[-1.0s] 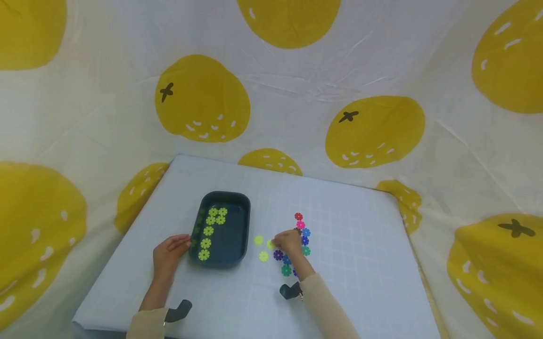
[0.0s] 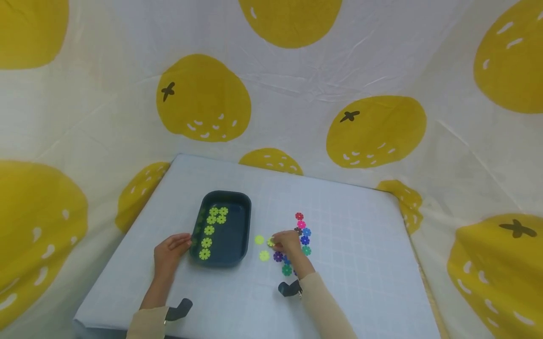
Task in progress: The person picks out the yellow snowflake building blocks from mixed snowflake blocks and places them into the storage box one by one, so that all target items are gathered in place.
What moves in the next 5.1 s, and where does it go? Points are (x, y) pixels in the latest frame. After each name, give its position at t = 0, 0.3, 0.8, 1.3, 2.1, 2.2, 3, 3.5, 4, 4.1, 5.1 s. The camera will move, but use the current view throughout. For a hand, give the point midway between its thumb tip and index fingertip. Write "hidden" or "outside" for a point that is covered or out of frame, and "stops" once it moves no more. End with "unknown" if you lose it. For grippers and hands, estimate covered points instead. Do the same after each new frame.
yellow snowflake block: (272, 242) (273, 237) (275, 223) (268, 211) (238, 206) (233, 206) (220, 224) (220, 229) stops
right hand: (272, 240) (275, 235) (275, 221) (269, 209) (239, 204) (233, 204) (221, 220) (222, 226) (224, 225) (225, 224) (258, 214)

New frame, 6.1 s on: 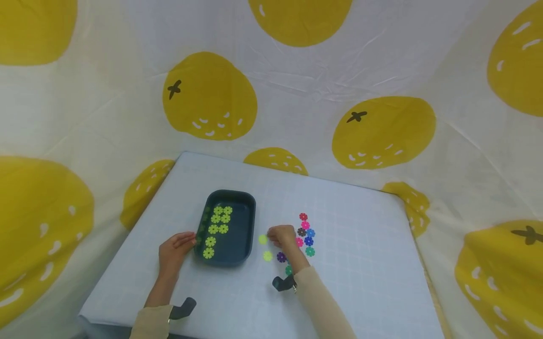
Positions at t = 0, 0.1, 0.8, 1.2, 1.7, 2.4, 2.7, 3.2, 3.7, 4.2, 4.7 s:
yellow snowflake block: (263, 239) (263, 239) (262, 239) (261, 239) (263, 238) (267, 229) (270, 226) (269, 220) (263, 211) (250, 206) (235, 210)
right hand: (268, 234) (267, 235) (262, 240) (260, 241) (261, 240) (269, 229) (271, 225) (271, 218) (265, 209) (251, 205) (236, 208)

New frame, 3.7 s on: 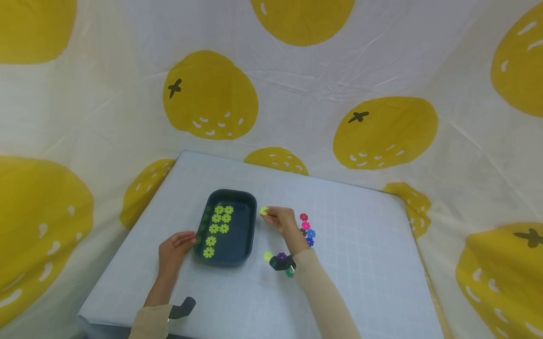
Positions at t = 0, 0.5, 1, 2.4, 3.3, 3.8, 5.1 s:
yellow snowflake block: (264, 211) (250, 206) (235, 210) (223, 237) stops
right hand: (266, 209) (251, 205) (236, 208) (223, 234) (223, 234) (224, 231) (256, 213)

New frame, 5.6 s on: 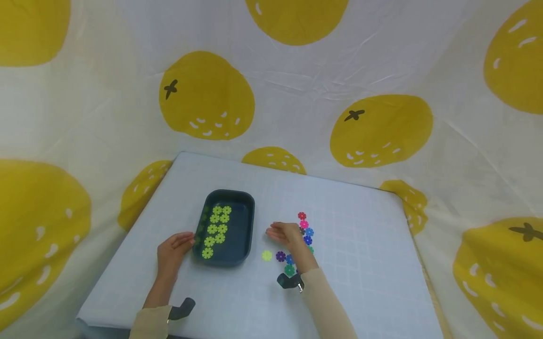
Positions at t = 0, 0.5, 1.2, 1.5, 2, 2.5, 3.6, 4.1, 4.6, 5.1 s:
yellow snowflake block: (267, 255) (267, 255) (267, 255) (266, 253) (266, 252) (266, 251) (246, 203) (232, 209) (220, 228) (219, 246)
right hand: (272, 224) (278, 240) (268, 253) (266, 255) (267, 254) (268, 250) (247, 201) (232, 208) (221, 226) (218, 244)

